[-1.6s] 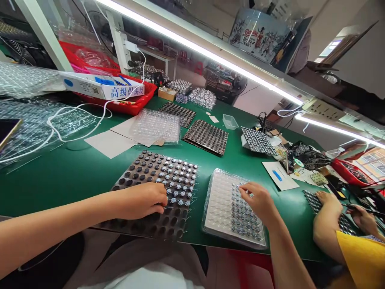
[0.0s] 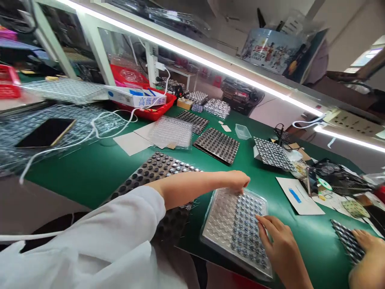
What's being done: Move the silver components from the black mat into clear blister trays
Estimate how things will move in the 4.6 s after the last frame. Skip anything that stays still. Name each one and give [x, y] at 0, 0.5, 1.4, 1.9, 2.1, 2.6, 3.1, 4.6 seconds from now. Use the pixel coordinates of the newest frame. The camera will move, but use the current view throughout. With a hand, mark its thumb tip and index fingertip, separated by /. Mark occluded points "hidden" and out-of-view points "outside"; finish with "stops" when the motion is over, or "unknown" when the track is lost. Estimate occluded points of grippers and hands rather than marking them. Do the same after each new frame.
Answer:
small silver component: hidden hidden [186, 159] [240, 188] [236, 189] hidden hidden hidden
small silver component: hidden hidden [178, 156] [217, 171] [230, 180] [233, 187] hidden hidden
left hand: [242, 193]/[244, 188] [169, 172]/[173, 171] [179, 154]/[179, 156] [217, 171]/[216, 172] [230, 179]/[230, 180] [233, 191]/[232, 186] [184, 159]/[186, 159] [225, 181]/[224, 181]
right hand: [260, 227]/[256, 218] [211, 196]/[208, 195] [188, 158]/[187, 160] [241, 186]/[241, 190] [237, 187]/[239, 192] [248, 189]/[250, 188] [215, 177]/[214, 177] [239, 193]/[239, 198]

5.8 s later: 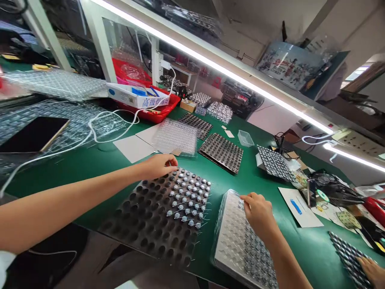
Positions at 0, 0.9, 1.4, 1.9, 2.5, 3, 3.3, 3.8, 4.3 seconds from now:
small silver component: hidden [232, 184] [236, 199] hidden hidden hidden hidden hidden hidden
small silver component: [177, 169] [205, 175] [231, 190] [232, 197] hidden hidden hidden hidden hidden
small silver component: hidden hidden hidden hidden hidden [189, 180] [183, 178] [198, 175] [247, 208]
small silver component: hidden hidden hidden hidden hidden [183, 176] [181, 175] [182, 176] [214, 190]
left hand: [178, 169]/[178, 169] [206, 175]/[205, 174] [231, 189]/[230, 190] [234, 201]/[231, 194] [194, 177]/[194, 177] [181, 177]/[183, 176] [180, 177]/[180, 175] [182, 176]/[180, 175] [215, 189]/[213, 190]
right hand: [245, 201]/[238, 198] [233, 183]/[234, 186] [237, 198]/[239, 203] [249, 201]/[250, 201] [214, 189]/[213, 190] [191, 180]/[191, 180] [185, 179]/[186, 180] [199, 175]/[201, 177] [248, 207]/[247, 212]

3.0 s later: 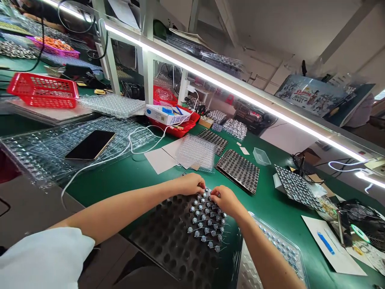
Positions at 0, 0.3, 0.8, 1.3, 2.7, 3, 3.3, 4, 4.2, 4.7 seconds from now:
small silver component: [210, 197] [204, 194] [219, 193] [271, 236] hidden hidden hidden hidden hidden hidden
small silver component: [204, 192] [202, 190] [203, 191] [235, 211] hidden hidden hidden hidden hidden hidden
small silver component: hidden hidden hidden hidden hidden [215, 200] [225, 203] [266, 240] hidden hidden
small silver component: hidden hidden hidden hidden [213, 196] [211, 199] [214, 197] [262, 229] [263, 237] hidden
left hand: [203, 193]/[204, 191] [201, 192]/[201, 190] [203, 192]/[200, 191] [237, 210]/[234, 210] [213, 197]/[212, 196] [211, 201]/[211, 198] [213, 197]/[212, 196] [261, 230]/[259, 229] [264, 236]/[262, 236] [246, 209]/[246, 206]
right hand: [212, 197]/[211, 197] [206, 195]/[206, 196] [221, 193]/[222, 194] [271, 234]/[270, 240] [224, 204]/[223, 203] [216, 201]/[217, 203] [227, 203]/[228, 205] [269, 241]/[271, 247] [278, 242]/[279, 242] [272, 238]/[270, 237]

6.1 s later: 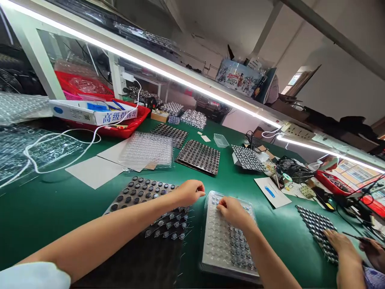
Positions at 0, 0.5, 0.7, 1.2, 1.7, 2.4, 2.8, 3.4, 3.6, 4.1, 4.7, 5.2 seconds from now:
small silver component: [204, 194] [215, 207] hidden hidden hidden hidden hidden hidden hidden hidden hidden hidden
small silver component: hidden hidden hidden hidden [161, 198] [183, 200] [228, 214] hidden hidden hidden hidden hidden
small silver component: hidden hidden hidden hidden [157, 196] [153, 183] [203, 203] [223, 216] hidden hidden hidden hidden
small silver component: hidden hidden hidden hidden hidden hidden hidden hidden hidden hidden [181, 204] [224, 210]
small silver component: hidden hidden hidden hidden hidden hidden hidden hidden hidden hidden [170, 201] [189, 197]
left hand: [204, 193]/[203, 195] [214, 207]/[213, 204] [215, 204]/[213, 197] [154, 195]/[156, 195] [156, 197]/[156, 197] [153, 183]/[151, 184] [204, 202]/[201, 204] [223, 214]/[222, 213] [223, 212]/[221, 203] [163, 196]/[164, 195] [169, 201]/[171, 200] [189, 196]/[188, 198]
right hand: [221, 206]/[221, 210] [230, 207]/[230, 206] [231, 209]/[231, 209] [186, 198]/[184, 198] [161, 198]/[164, 199] [186, 200]/[186, 199] [232, 214]/[229, 215] [240, 215]/[239, 213] [239, 216]/[238, 213] [192, 202]/[190, 201] [182, 197]/[182, 198] [226, 209]/[226, 214]

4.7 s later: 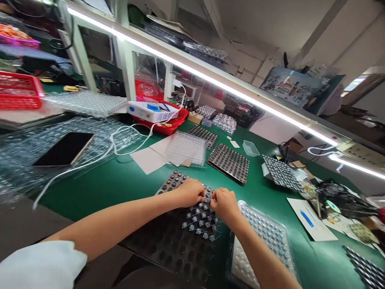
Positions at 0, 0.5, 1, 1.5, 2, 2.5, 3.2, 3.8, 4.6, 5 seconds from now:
small silver component: [211, 205] [254, 223] hidden hidden hidden hidden hidden hidden hidden hidden
small silver component: [202, 199] [221, 201] [243, 220] hidden hidden hidden hidden hidden hidden hidden
small silver component: hidden hidden hidden hidden [216, 206] [249, 216] [256, 235] hidden hidden hidden
small silver component: hidden hidden hidden hidden [213, 204] [212, 203] [252, 228] hidden hidden hidden
small silver component: hidden hidden hidden hidden hidden hidden hidden hidden [188, 198] [188, 183]
left hand: [202, 199]/[203, 199] [221, 200]/[219, 201] [244, 221]/[242, 220] [233, 209]/[232, 200] [213, 206]/[212, 203] [213, 203]/[211, 203] [251, 229]/[250, 229] [238, 218]/[238, 211] [189, 200]/[189, 198] [187, 184]/[186, 185]
right hand: [213, 198]/[213, 199] [257, 222]/[256, 228] [256, 223]/[256, 222] [258, 226]/[256, 224] [219, 206]/[219, 207] [250, 215]/[251, 218] [260, 234]/[261, 236] [267, 237]/[266, 235] [193, 200]/[194, 201] [194, 200]/[195, 203]

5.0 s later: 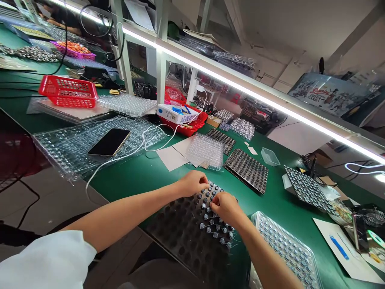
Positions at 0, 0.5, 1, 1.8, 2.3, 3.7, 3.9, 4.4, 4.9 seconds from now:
small silver component: [211, 206] [211, 210] [223, 206] [267, 246] hidden hidden hidden hidden hidden
small silver component: [209, 186] [211, 193] [210, 193] [261, 237] [265, 245] hidden hidden hidden hidden
small silver component: hidden hidden hidden hidden hidden [250, 218] [286, 253] [278, 264] hidden
small silver component: hidden hidden hidden hidden hidden [221, 201] [237, 212] [276, 258] hidden
left hand: [208, 187]/[207, 188] [214, 191]/[209, 191] [211, 193]/[207, 193] [260, 237]/[261, 240] [266, 247]/[265, 236] [224, 202]/[220, 202] [238, 212]/[233, 212] [276, 258]/[274, 257] [271, 252]/[271, 241]
right hand: [213, 204]/[214, 207] [212, 207]/[214, 206] [226, 206]/[225, 209] [272, 246]/[272, 248] [293, 262]/[290, 258] [254, 220]/[253, 222] [287, 253]/[286, 258] [285, 266]/[284, 268] [296, 267]/[293, 263]

